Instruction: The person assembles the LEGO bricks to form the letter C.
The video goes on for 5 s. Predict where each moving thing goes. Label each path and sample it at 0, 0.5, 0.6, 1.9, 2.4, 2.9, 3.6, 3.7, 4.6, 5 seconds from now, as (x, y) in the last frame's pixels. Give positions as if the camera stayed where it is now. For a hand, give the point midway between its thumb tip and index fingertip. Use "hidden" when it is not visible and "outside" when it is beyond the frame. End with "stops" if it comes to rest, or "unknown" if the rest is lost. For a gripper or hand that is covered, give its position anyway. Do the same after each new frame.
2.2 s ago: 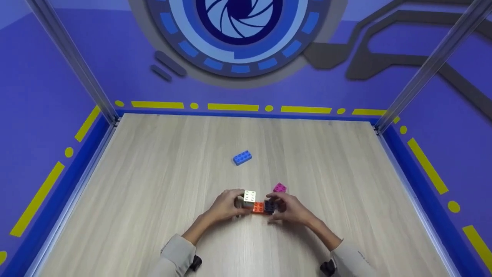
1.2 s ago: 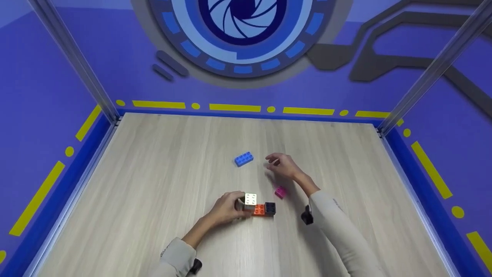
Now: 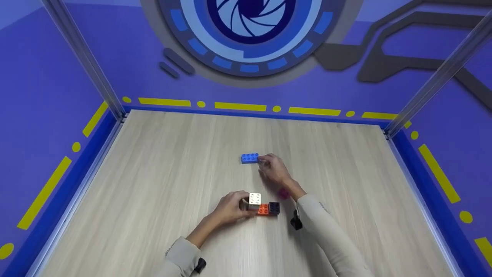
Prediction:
blue 2x4 LEGO brick: (250, 158) (250, 158) (250, 159) (262, 162) (270, 162) (276, 172) (272, 178) (272, 180) (266, 188) (267, 189)
left hand: (258, 211) (257, 211) (257, 211) (257, 213) (257, 207) (256, 204) (258, 198) stops
right hand: (262, 164) (258, 161) (257, 163) (267, 165) (275, 167) (281, 177) (276, 182) (275, 184) (270, 192) (271, 192)

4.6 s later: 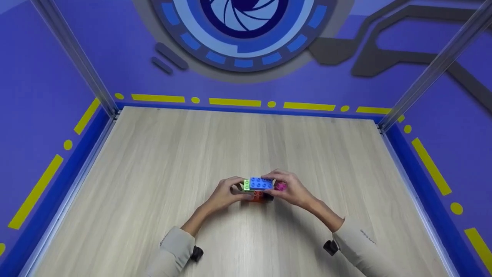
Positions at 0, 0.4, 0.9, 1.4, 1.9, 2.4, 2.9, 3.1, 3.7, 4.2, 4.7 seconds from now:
left hand: (254, 193) (254, 193) (254, 193) (254, 193) (254, 190) (262, 186) stops
right hand: (266, 188) (266, 188) (266, 188) (268, 182) (284, 181) (280, 192) (283, 194) (284, 195) (286, 195) (283, 189) (275, 192)

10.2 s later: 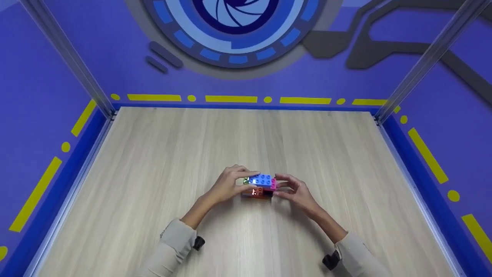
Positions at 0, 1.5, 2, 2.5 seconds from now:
blue 2x4 LEGO brick: (260, 180) (255, 171) (255, 173) (256, 167)
pink 2x2 LEGO brick: (273, 184) (265, 178) (264, 179) (266, 173)
left hand: (261, 183) (249, 185) (246, 190) (248, 181)
right hand: (277, 187) (266, 201) (267, 201) (268, 193)

